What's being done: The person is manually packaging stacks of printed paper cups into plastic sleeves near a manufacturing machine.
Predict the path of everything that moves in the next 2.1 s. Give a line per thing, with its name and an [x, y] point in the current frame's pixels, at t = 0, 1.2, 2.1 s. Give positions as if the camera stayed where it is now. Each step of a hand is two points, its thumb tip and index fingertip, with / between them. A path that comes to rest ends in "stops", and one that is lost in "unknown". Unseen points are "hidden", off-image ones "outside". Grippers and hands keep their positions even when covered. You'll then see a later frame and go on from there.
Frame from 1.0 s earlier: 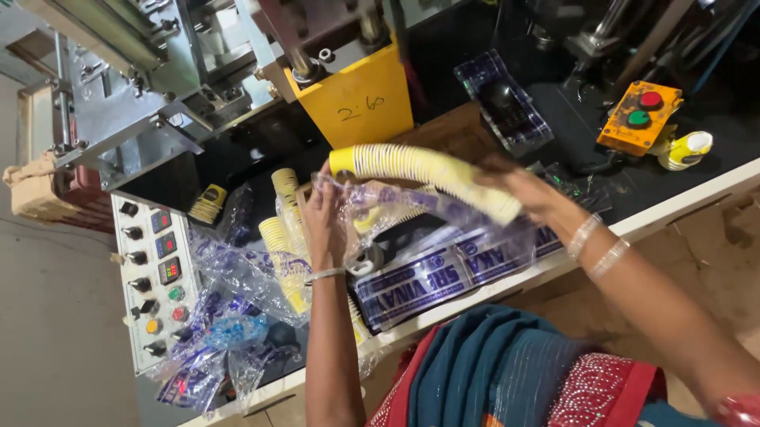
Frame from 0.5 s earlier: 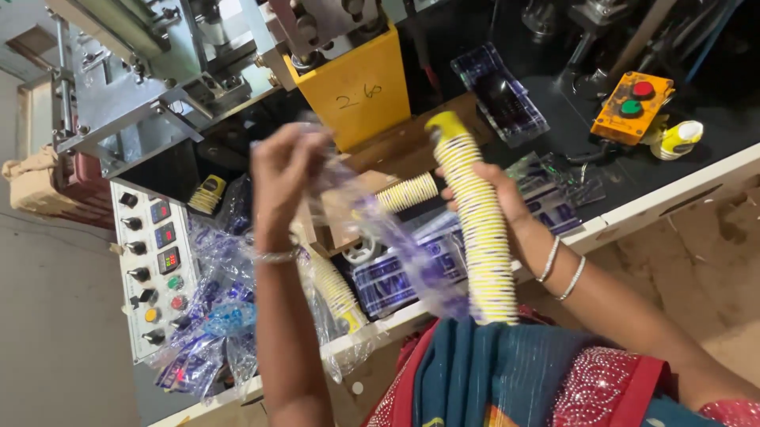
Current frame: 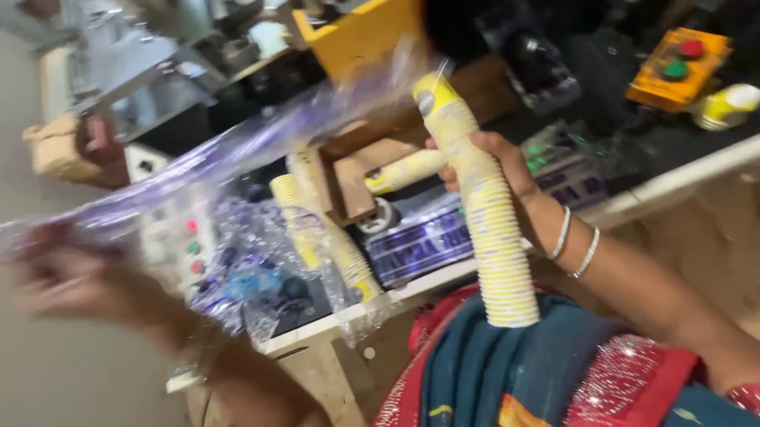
long stack of yellow paper cups: [487, 204] [475, 239] [613, 167]
clear plastic sleeve with purple print: [220, 154] [504, 69] [613, 174]
left hand: [84, 233]/[71, 227] [404, 176]/[399, 177] [648, 199]/[632, 195]
right hand: [480, 134]/[436, 141] [457, 181]/[433, 176] [640, 267]/[646, 244]

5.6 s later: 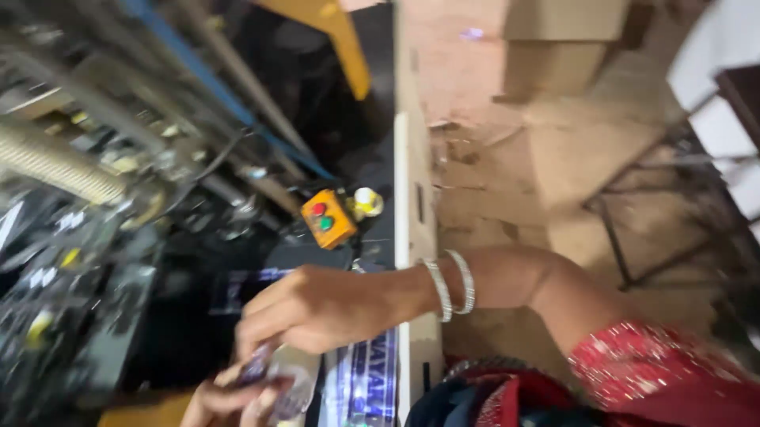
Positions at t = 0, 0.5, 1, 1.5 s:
long stack of yellow paper cups: [286, 391] outside outside outside
clear plastic sleeve with purple print: [275, 382] outside outside outside
left hand: [274, 391]/[262, 401] outside outside outside
right hand: [273, 355]/[255, 359] outside/[270, 398] outside outside

